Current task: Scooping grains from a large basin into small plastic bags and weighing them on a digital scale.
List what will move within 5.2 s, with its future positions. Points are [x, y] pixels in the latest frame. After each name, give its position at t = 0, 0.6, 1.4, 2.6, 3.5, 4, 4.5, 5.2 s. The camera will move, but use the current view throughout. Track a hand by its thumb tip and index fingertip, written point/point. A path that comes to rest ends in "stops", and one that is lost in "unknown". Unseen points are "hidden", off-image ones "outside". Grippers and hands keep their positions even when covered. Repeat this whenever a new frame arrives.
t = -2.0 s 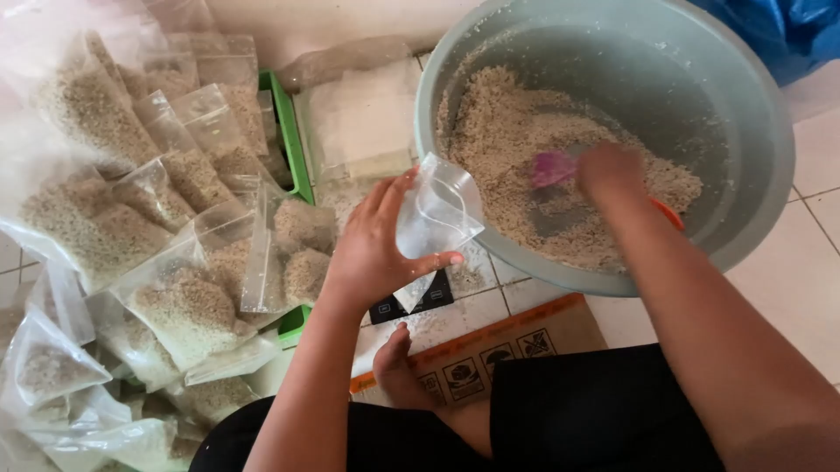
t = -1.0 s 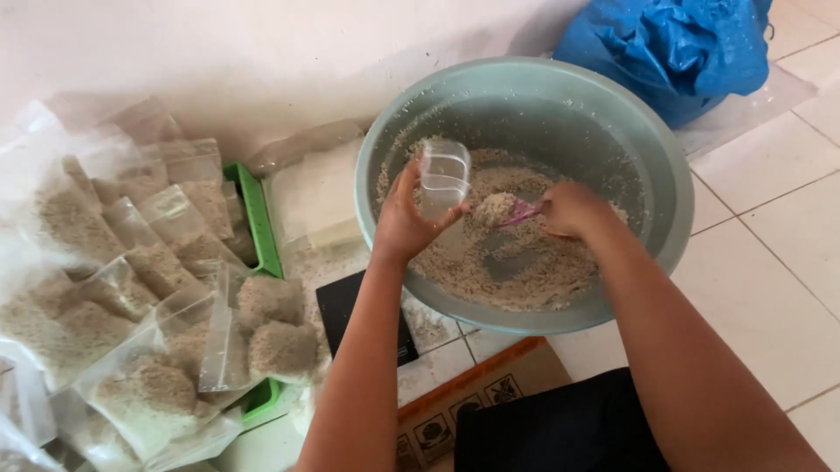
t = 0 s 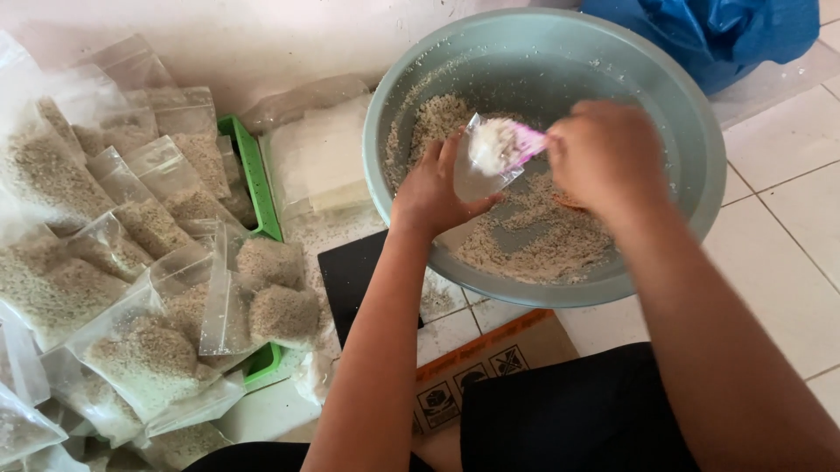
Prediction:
small clear zip bag: [483, 168] [466, 154] [456, 145] [460, 147] [467, 149] [461, 144] [461, 144] [485, 164]
purple plastic spoon: [518, 142] [577, 84] [586, 176] [569, 125] [602, 235] [595, 185] [525, 220] [571, 153]
orange plastic spoon: [570, 201] [570, 201] [570, 201] [540, 140] [571, 152] stops
left hand: [499, 200]/[455, 128] [489, 180]/[435, 114] [489, 173]/[428, 116] [486, 177]/[435, 111] [497, 180]/[444, 117] [491, 173]/[435, 112] [493, 174]/[437, 106] [498, 201]/[473, 128]
right hand: [564, 132]/[568, 146] [634, 90]/[637, 89] [614, 176]/[627, 174] [605, 132]/[604, 140] [612, 212]/[606, 209] [623, 168]/[627, 168] [539, 211]/[540, 216] [616, 155]/[607, 147]

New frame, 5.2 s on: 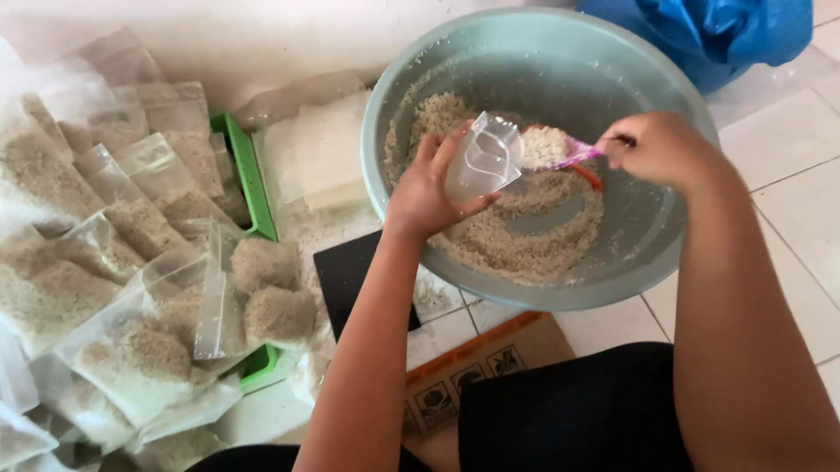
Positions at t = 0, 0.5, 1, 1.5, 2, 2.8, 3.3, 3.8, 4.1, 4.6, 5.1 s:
purple plastic spoon: [567, 152] [568, 121] [511, 140] [544, 113] [578, 174] [521, 207] [578, 117] [543, 130] [504, 135] [513, 127] [576, 128]
left hand: [494, 200]/[470, 125] [503, 209]/[472, 128] [499, 204]/[463, 128] [496, 195]/[455, 121] [496, 196]/[458, 121] [498, 189]/[460, 117] [497, 195]/[460, 116] [500, 204]/[460, 123] [493, 198]/[457, 126] [489, 192]/[451, 124] [491, 189]/[449, 127]
right hand: [612, 155]/[604, 147] [631, 122]/[624, 113] [550, 137]/[555, 162] [602, 119]/[597, 114] [609, 178]/[614, 178] [540, 200]/[535, 205] [630, 123]/[623, 115] [597, 126]/[589, 116] [549, 151]/[545, 149] [555, 138]/[559, 139] [631, 139]/[621, 141]

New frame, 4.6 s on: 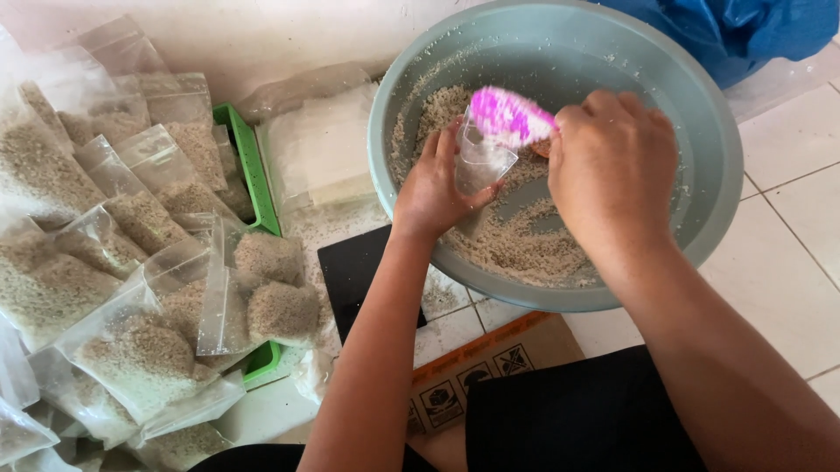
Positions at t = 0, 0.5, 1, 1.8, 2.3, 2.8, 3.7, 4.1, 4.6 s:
purple plastic spoon: [522, 121] [586, 122] [570, 235] [565, 151] [544, 122] [505, 151] [533, 136] [566, 143] [536, 126]
left hand: [496, 188]/[458, 118] [498, 184]/[456, 121] [499, 181]/[456, 124] [491, 184]/[458, 123] [493, 192]/[459, 132] [500, 204]/[457, 133] [484, 199]/[451, 164] [481, 199]/[451, 155] [484, 193]/[453, 154]
right hand: [566, 133]/[570, 133] [643, 134]/[632, 135] [597, 223]/[599, 224] [615, 148]/[605, 153] [610, 126]/[593, 116] [554, 152]/[549, 166] [588, 121]/[586, 135] [618, 148]/[608, 145] [588, 122]/[576, 122]

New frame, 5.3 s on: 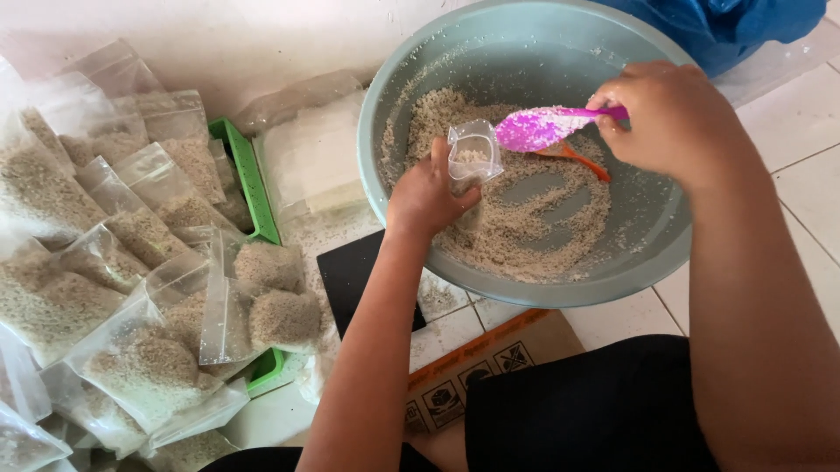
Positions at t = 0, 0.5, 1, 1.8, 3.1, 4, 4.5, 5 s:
small clear zip bag: [472, 163] [459, 156] [331, 175] [361, 263] [348, 264] [355, 274] [363, 273] [367, 275]
purple plastic spoon: [554, 125] [529, 223] [532, 241] stops
left hand: [474, 185]/[442, 151] [471, 182]/[433, 145] [375, 212]/[299, 160] [375, 276]/[327, 237] [326, 276]/[322, 251] [336, 275]/[330, 269] [353, 270]/[346, 262] [354, 267]/[348, 267]
right hand: [611, 116]/[601, 105] [566, 203]/[563, 210] [436, 172]/[421, 132] [388, 250]/[387, 252] [379, 251]/[360, 216] [371, 252]/[385, 242] [375, 257]/[384, 243] [377, 259]/[384, 250]

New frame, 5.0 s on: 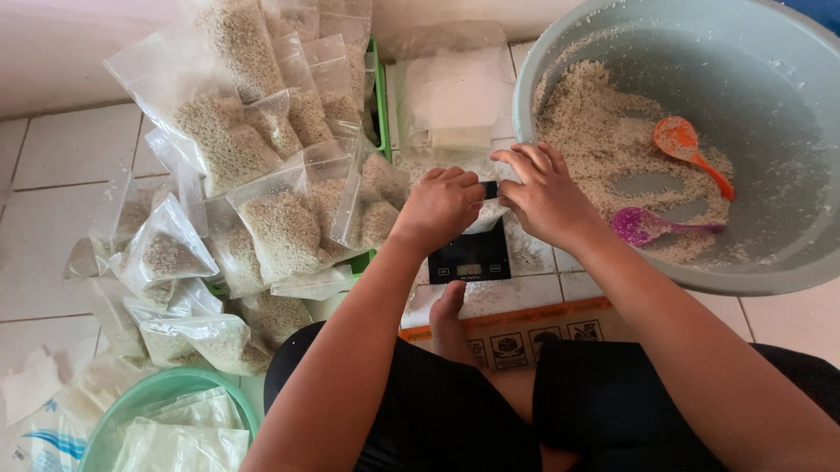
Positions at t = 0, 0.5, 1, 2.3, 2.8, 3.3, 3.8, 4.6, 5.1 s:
small clear zip bag: [486, 214] [488, 214] [485, 214] [481, 214] [462, 217] [373, 174] [177, 240] outside [108, 161]
left hand: [476, 203]/[472, 201] [483, 206]/[476, 201] [477, 211]/[476, 198] [463, 204]/[461, 201] [453, 198]/[454, 189] [373, 161]/[358, 156] [159, 223]/[143, 215] outside [107, 167]/[94, 156]
right hand: [499, 202]/[508, 196] [497, 203]/[509, 198] [502, 207]/[512, 196] [501, 203]/[513, 199] [506, 174]/[515, 151] [520, 161]/[532, 155] [524, 150]/[539, 137] [553, 149]/[560, 133] [544, 152]/[553, 139]

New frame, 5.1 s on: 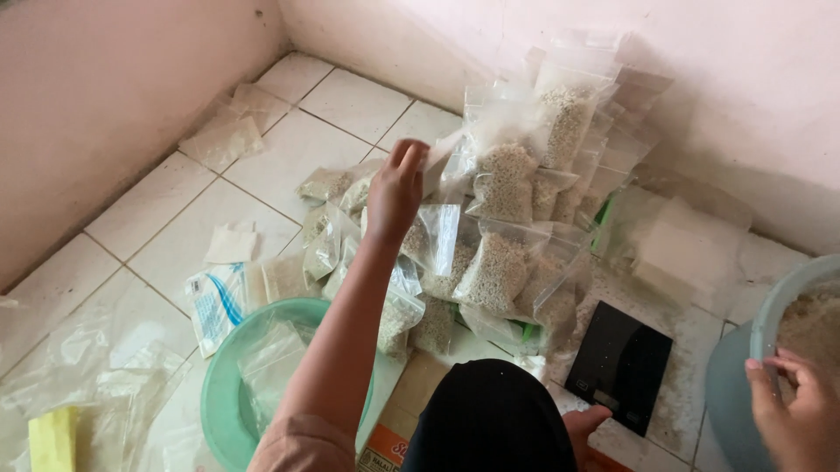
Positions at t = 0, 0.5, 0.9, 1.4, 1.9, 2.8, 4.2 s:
small clear zip bag: [433, 164] [442, 186] [432, 187] [439, 184] [425, 203] stops
left hand: [423, 163]/[425, 154] [429, 186]/[436, 173] [466, 200]/[439, 176] [465, 219]/[437, 171] [353, 424]/[370, 403] [367, 417]/[359, 394] [627, 300]/[614, 285]
right hand: [757, 373]/[775, 369] [755, 374]/[774, 375] [752, 371]/[770, 374] [743, 362]/[765, 357] [751, 378]/[762, 363] [770, 413]/[755, 377] outside/[649, 463]

